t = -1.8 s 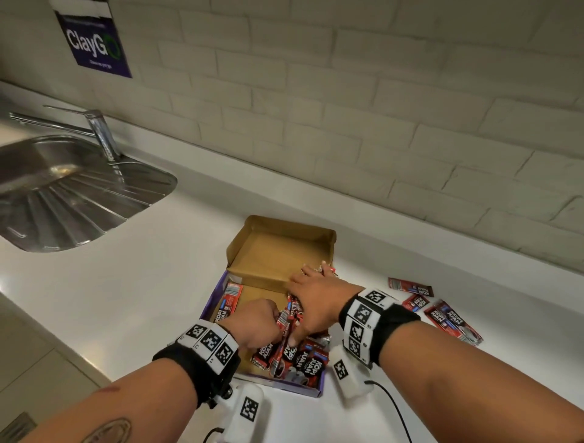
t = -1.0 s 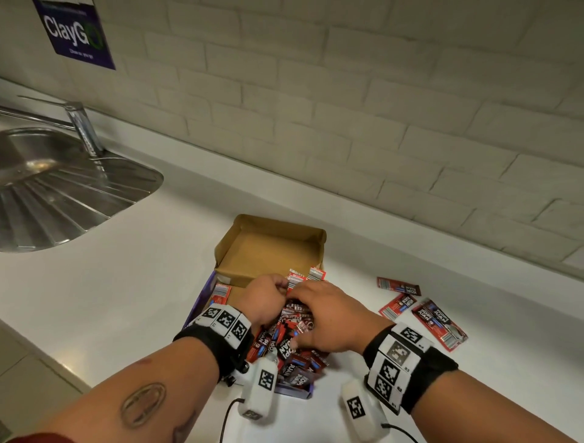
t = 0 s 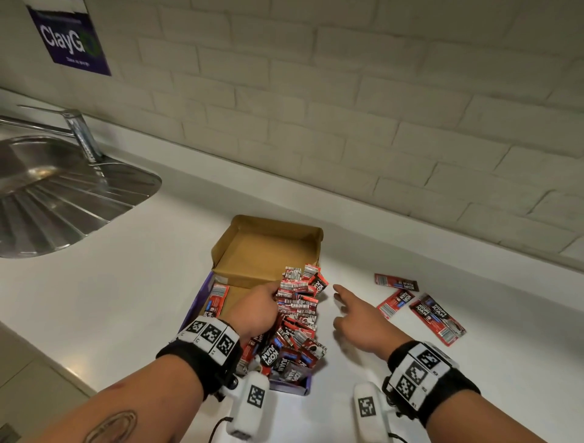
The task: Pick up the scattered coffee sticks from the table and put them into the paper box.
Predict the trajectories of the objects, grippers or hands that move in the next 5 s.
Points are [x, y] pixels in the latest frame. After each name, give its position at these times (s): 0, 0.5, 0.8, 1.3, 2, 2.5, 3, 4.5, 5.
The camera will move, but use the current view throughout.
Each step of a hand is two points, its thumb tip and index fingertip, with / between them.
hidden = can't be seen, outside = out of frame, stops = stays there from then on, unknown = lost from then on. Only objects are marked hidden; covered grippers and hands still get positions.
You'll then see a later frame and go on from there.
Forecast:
pile of red coffee sticks: [295, 326] [296, 326] [298, 325] [291, 326] [294, 326] [294, 324] [296, 321] [293, 309] [293, 309]
red coffee stick: [395, 303] [395, 303] [395, 303] [395, 303] [395, 303] [395, 303] [395, 303] [395, 303] [411, 301]
small bunch of red coffee sticks: [437, 320] [437, 320] [437, 320] [437, 320] [437, 320] [437, 320] [437, 320] [429, 315] [453, 343]
left hand: [276, 305]/[294, 290] [278, 301]/[292, 281] [280, 306]/[289, 264] [251, 310]/[252, 308] [263, 327]/[274, 303] [269, 294]/[272, 277] [278, 279]/[279, 282] [429, 417]/[432, 404] [400, 310]/[388, 296]
right hand: [337, 319]/[335, 282] [343, 327]/[339, 292] [341, 328]/[338, 294] [343, 331]/[338, 297] [350, 333]/[343, 302] [353, 333]/[345, 305] [361, 331]/[350, 309] [428, 319]/[443, 314] [465, 357]/[469, 347]

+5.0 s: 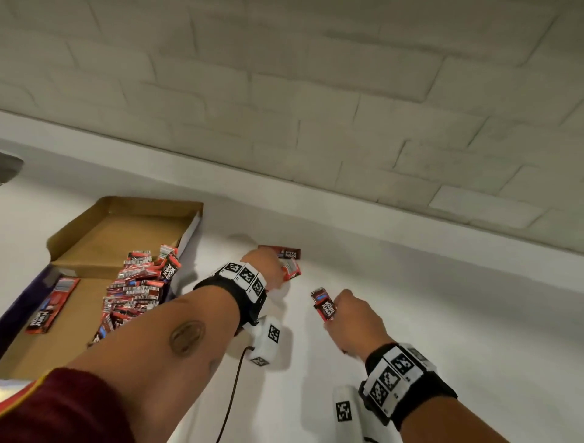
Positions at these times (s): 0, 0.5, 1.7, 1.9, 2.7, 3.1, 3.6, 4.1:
pile of red coffee sticks: [135, 290] [135, 290] [135, 290] [135, 290] [135, 290] [133, 312] stops
red coffee stick: [289, 269] [300, 264] hidden hidden hidden hidden hidden hidden
small bunch of red coffee sticks: [325, 306] [325, 312] [186, 316] [135, 291] [116, 265] [128, 257] hidden hidden
left hand: [278, 280]/[270, 267] [287, 259]/[284, 255] [177, 355]/[187, 331] [131, 284]/[130, 297] [107, 258]/[111, 260] [122, 262]/[128, 268] [115, 279]/[136, 255] [88, 271]/[114, 241]
right hand: [331, 318]/[338, 307] [329, 327]/[338, 320] [178, 332]/[175, 300] [130, 302]/[114, 271] [134, 254]/[123, 257] [144, 257]/[127, 258] [187, 260]/[174, 237] [182, 271]/[190, 272]

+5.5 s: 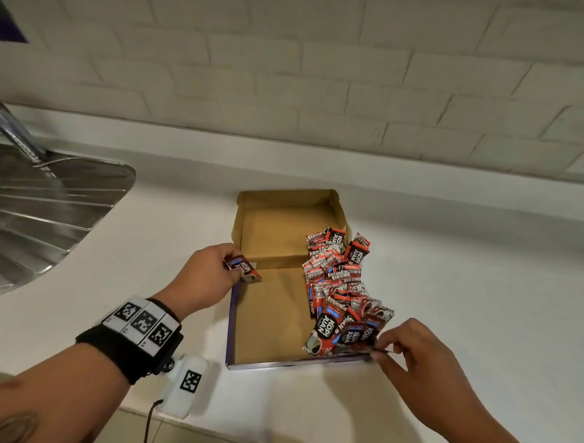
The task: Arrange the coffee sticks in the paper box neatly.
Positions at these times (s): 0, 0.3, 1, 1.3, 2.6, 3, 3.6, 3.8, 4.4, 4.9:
open purple cardboard box: [290, 277] [292, 277] [320, 288] [341, 298] [358, 305] stops
pile of red coffee sticks: [339, 292] [339, 292] [339, 292] [339, 292] [339, 292] [409, 329] [429, 333] [425, 332] [436, 333] [436, 333]
red Kopi Juan coffee stick: [243, 268] [242, 258] [270, 269] [296, 275] [312, 290] stops
left hand: [238, 268]/[243, 264] [239, 257]/[235, 247] [262, 266]/[260, 262] [287, 271]/[290, 262] [365, 336]/[362, 339] [386, 320]/[383, 312] [447, 309]/[399, 268] [413, 292]/[370, 264] [366, 304]/[363, 293] [437, 394]/[420, 383]
right hand: [371, 364]/[375, 359] [391, 357]/[396, 351] [409, 366]/[416, 367] [442, 375]/[448, 374] [474, 408]/[472, 371] [461, 410]/[436, 327] [452, 386]/[444, 331] [453, 387]/[445, 332] [468, 397]/[462, 344] [495, 401]/[506, 373]

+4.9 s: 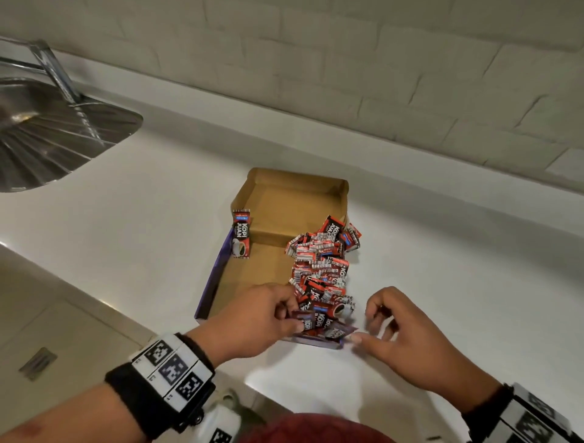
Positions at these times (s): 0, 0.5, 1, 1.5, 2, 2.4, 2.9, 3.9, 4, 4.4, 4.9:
stack of Kopi Juan coffee sticks: hidden [280, 301] [284, 296] [259, 302] [294, 290] [281, 297] [286, 297] [284, 255] [282, 254] [264, 253] [232, 240]
left hand: [305, 326]/[295, 315] [275, 298]/[264, 292] [284, 284]/[292, 273] [255, 293]/[255, 284] [291, 277]/[289, 270] [277, 284]/[282, 279] [280, 284]/[284, 279] [273, 252]/[281, 238] [271, 249]/[279, 236] [259, 248]/[265, 233] [228, 233]/[234, 229]
right hand: [352, 342]/[368, 320] [344, 328]/[347, 323] [301, 279]/[306, 281] [316, 307]/[320, 303] [336, 287]/[338, 284] [339, 315]/[348, 308] [344, 304]/[347, 308] [329, 265]/[334, 268] [314, 274]/[320, 275] [273, 268]/[272, 249] [236, 250]/[243, 238]

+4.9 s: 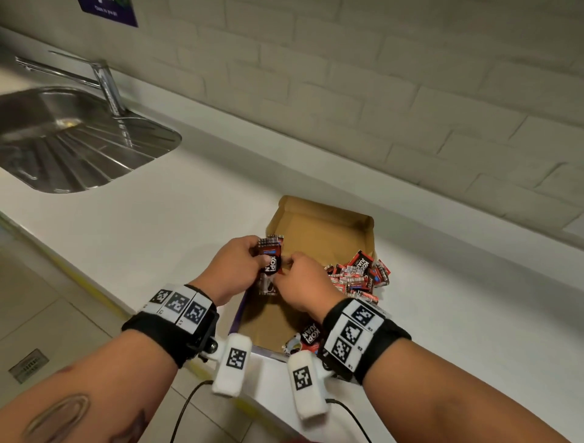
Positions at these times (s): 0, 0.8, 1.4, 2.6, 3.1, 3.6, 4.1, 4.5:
stack of Kopi Juan coffee sticks: [269, 264] [270, 251] [272, 250] [287, 249] stops
red Kopi Juan coffee stick: hidden hidden hidden hidden [320, 333] [317, 335] [317, 265] [316, 267]
red Kopi Juan coffee stick: hidden hidden hidden hidden hidden hidden [377, 285] [347, 303]
left hand: [267, 257]/[272, 253] [267, 254]/[266, 242] [266, 257]/[272, 252] [311, 321]/[306, 305] [330, 355]/[319, 334] [326, 354]/[321, 346] [340, 270]/[344, 261] [334, 280]/[333, 266]
right hand: [273, 274]/[278, 262] [269, 278]/[271, 276] [273, 278]/[278, 273] [381, 331]/[385, 317] [364, 341]/[374, 326] [373, 339]/[375, 335] [402, 287]/[412, 290] [357, 315]/[359, 287]

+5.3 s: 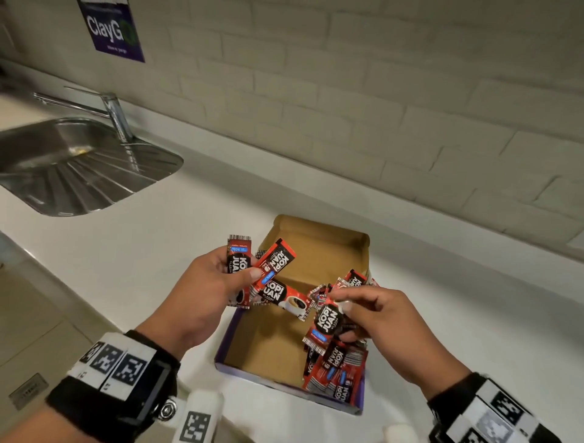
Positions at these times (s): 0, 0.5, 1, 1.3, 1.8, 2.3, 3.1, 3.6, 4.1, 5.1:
red Kopi Juan coffee stick: [239, 269] [249, 270] [247, 265] [256, 272] [299, 279] [264, 280] [277, 269] [290, 298] [276, 287] [277, 288]
orange-edged Kopi Juan coffee stick: [271, 265] [279, 268] [276, 261] [283, 268] [331, 291] [337, 291] [312, 276] [315, 273] [318, 291] [321, 275]
red Kopi Juan coffee stick: [328, 322] [331, 306] [336, 295] [341, 295] hidden hidden hidden hidden hidden hidden
red Kopi Juan coffee stick: [281, 295] [293, 300] [295, 285] [305, 289] [328, 333] [355, 339] [349, 279] [362, 269] [354, 270] [352, 265]
left hand: [259, 271]/[257, 262] [267, 273]/[266, 262] [266, 265]/[264, 259] [274, 272]/[273, 264] [313, 291]/[311, 283] [268, 275]/[277, 271] [284, 268]/[287, 262] [278, 292]/[293, 293] [279, 281]/[277, 277] [277, 274]/[280, 278]
right hand: [343, 304]/[330, 297] [336, 292]/[340, 272] [333, 302]/[344, 296] [327, 307]/[337, 293] [301, 299]/[292, 314] [325, 291]/[316, 309] [327, 279]/[330, 287] [341, 258]/[329, 283] [330, 272]/[330, 276] [332, 279]/[333, 279]

